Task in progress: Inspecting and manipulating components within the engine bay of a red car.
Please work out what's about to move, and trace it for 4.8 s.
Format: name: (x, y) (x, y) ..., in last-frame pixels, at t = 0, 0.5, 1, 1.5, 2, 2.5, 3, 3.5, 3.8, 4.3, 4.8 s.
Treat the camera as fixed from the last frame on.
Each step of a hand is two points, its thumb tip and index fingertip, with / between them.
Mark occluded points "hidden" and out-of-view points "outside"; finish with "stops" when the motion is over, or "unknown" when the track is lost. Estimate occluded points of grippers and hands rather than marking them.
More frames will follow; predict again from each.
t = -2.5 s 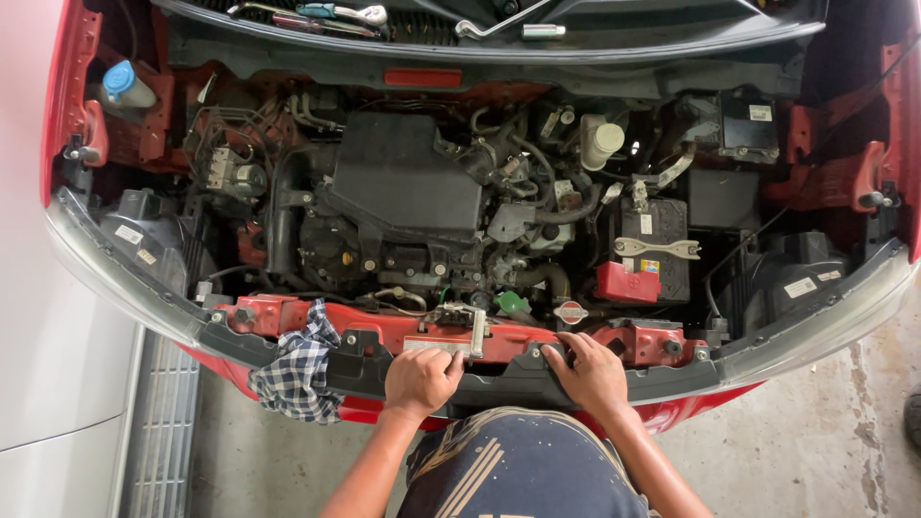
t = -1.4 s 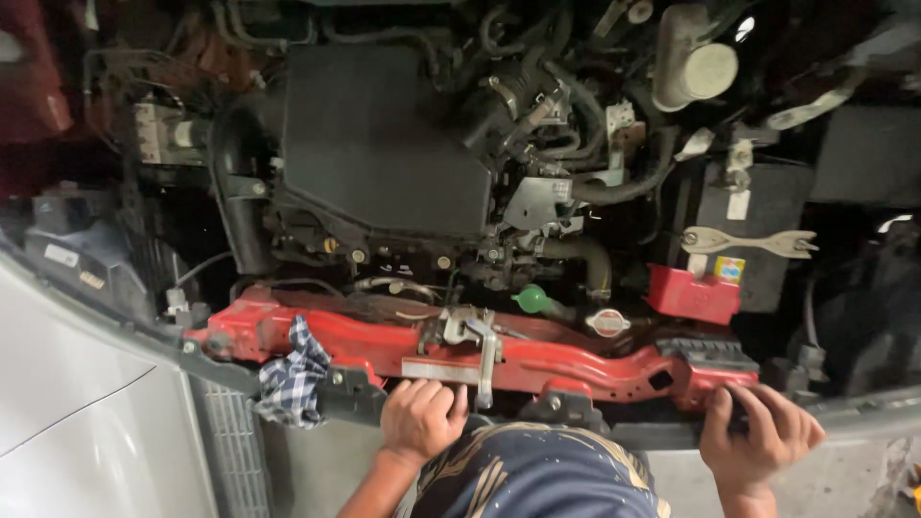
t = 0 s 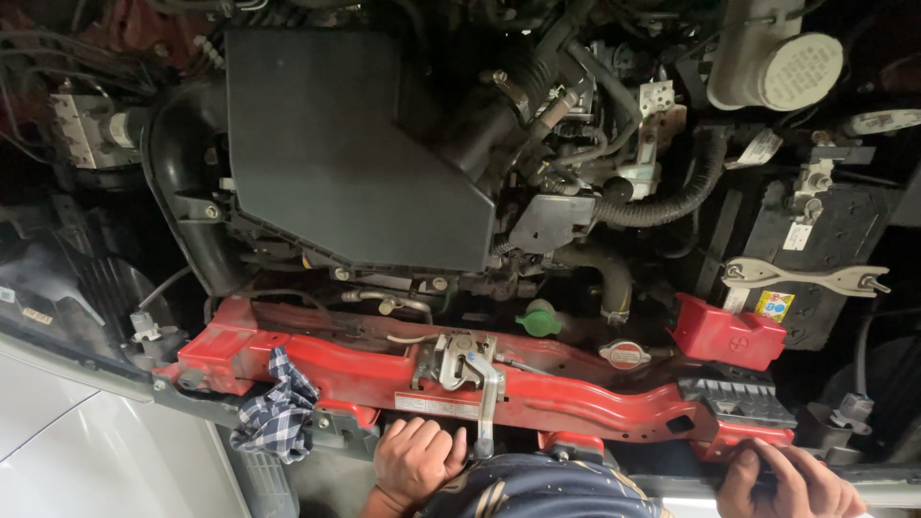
left hand: (463, 428)/(438, 454) (466, 428)/(442, 454) (503, 162)/(481, 138) (505, 48)/(483, 30) (532, 72)/(483, 18) (536, 95)/(498, 6) (533, 96)/(492, 6) (532, 95)/(492, 11) (540, 94)/(507, 8) (518, 172)/(465, 97) (511, 210)/(450, 128)
right hand: (757, 454)/(767, 450) (760, 450)/(768, 447) (718, 443)/(732, 435) (688, 431)/(700, 424) (696, 431)/(708, 426) (705, 434)/(715, 427) (708, 435)/(718, 427) (719, 434)/(730, 428) (733, 432)/(741, 426) (800, 455)/(817, 456) (811, 451)/(807, 443)

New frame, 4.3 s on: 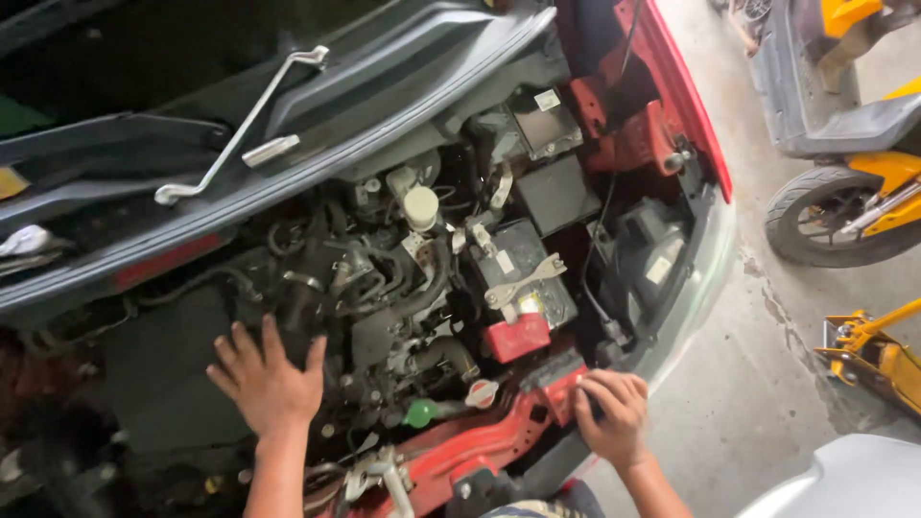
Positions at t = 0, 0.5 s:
left hand: (319, 337)/(268, 316) (326, 358)/(271, 337)
right hand: (579, 392)/(581, 384) (598, 389)/(595, 386)

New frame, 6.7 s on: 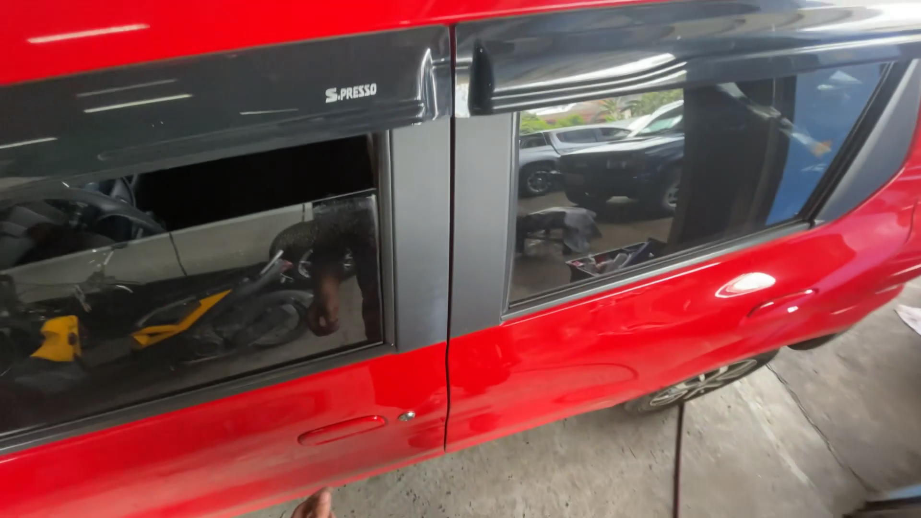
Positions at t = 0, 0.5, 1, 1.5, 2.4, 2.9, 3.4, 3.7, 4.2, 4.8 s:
left hand: (326, 493)/(318, 476) outside outside outside outside outside outside outside outside outside

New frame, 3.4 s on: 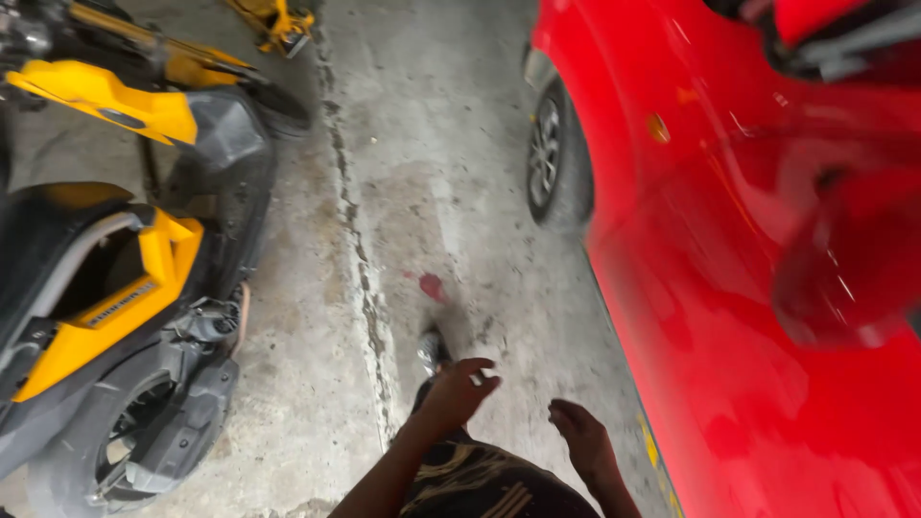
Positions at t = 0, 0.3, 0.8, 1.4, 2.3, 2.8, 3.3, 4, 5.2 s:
left hand: (498, 383)/(493, 368) (537, 307)/(534, 288) (370, 152)/(362, 148) (348, 44)/(338, 43) outside outside outside outside outside
right hand: (555, 414)/(554, 404) (555, 352)/(554, 342) (515, 80)/(511, 85) outside outside outside outside outside outside

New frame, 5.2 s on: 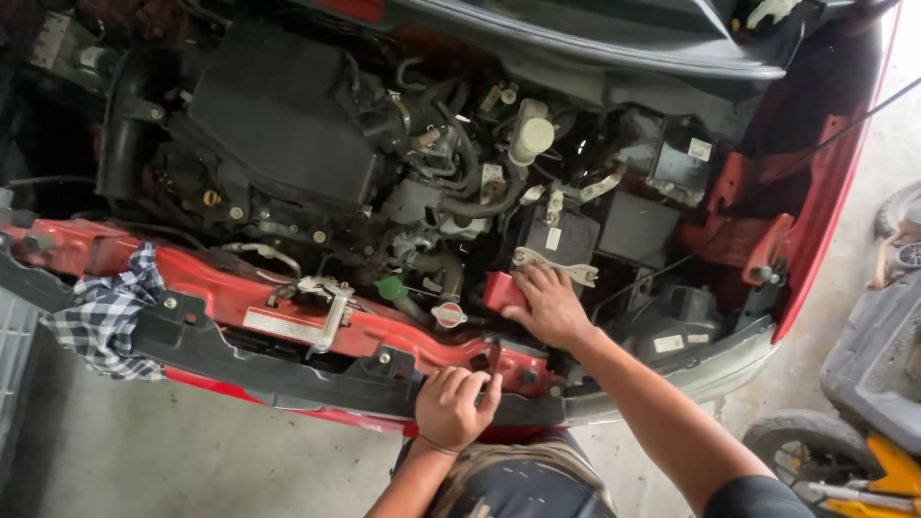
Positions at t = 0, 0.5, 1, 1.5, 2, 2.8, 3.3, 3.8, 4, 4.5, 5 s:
metal radiator cap with red label: (449, 314) (449, 314) (449, 314) (449, 314) (449, 314) (459, 303) (462, 299) (467, 298) (467, 298) (454, 302) (454, 302)
left hand: (496, 377)/(482, 382) (496, 361)/(486, 370) (493, 360)/(484, 366) (497, 355)/(488, 363) (495, 347)/(483, 362) (503, 354)/(489, 370) (503, 358)/(490, 373) (501, 357)/(485, 375) (502, 356)/(485, 377) (496, 335)/(489, 330) (457, 308)/(451, 299)
right hand: (507, 314)/(520, 273) (534, 189)/(541, 192) (501, 304)/(500, 265) (495, 316)/(488, 293) (472, 278)/(492, 280) (449, 306)/(484, 303) (452, 300)/(475, 295) (483, 303)/(472, 281) (479, 306)/(470, 286) (509, 276)/(513, 249) (515, 285)/(519, 262)

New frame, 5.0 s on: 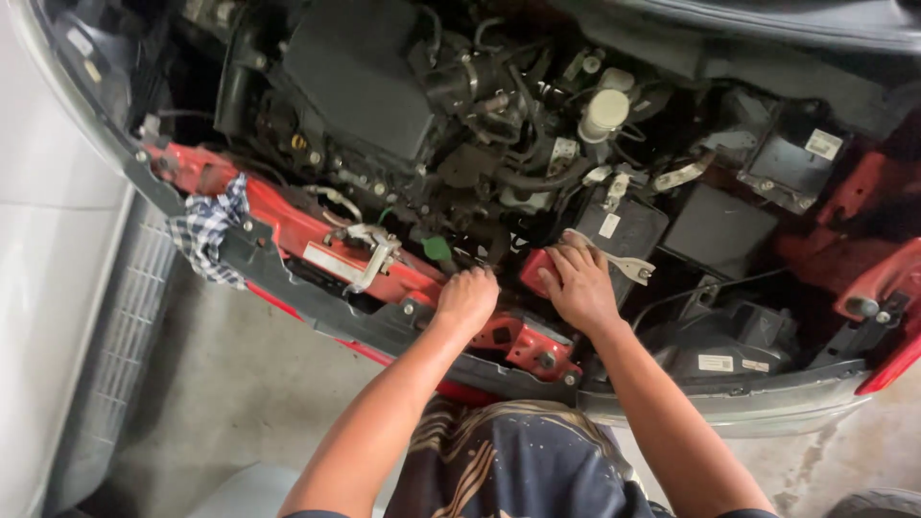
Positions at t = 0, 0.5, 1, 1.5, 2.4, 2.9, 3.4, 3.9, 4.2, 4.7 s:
left hand: (484, 284)/(480, 274) (484, 290)/(483, 291) (505, 278)/(482, 259) (530, 196)/(515, 202) (529, 200)/(521, 181) (520, 215)/(514, 203) (516, 213)/(509, 198) (516, 218)/(508, 195) (515, 219)/(506, 187) (511, 202)/(509, 172)
right hand: (542, 271)/(551, 247) (543, 270)/(552, 248) (543, 274)/(551, 249) (630, 324)/(643, 309) (635, 328)/(645, 316) (636, 325)/(644, 314) (637, 319)/(645, 305) stops

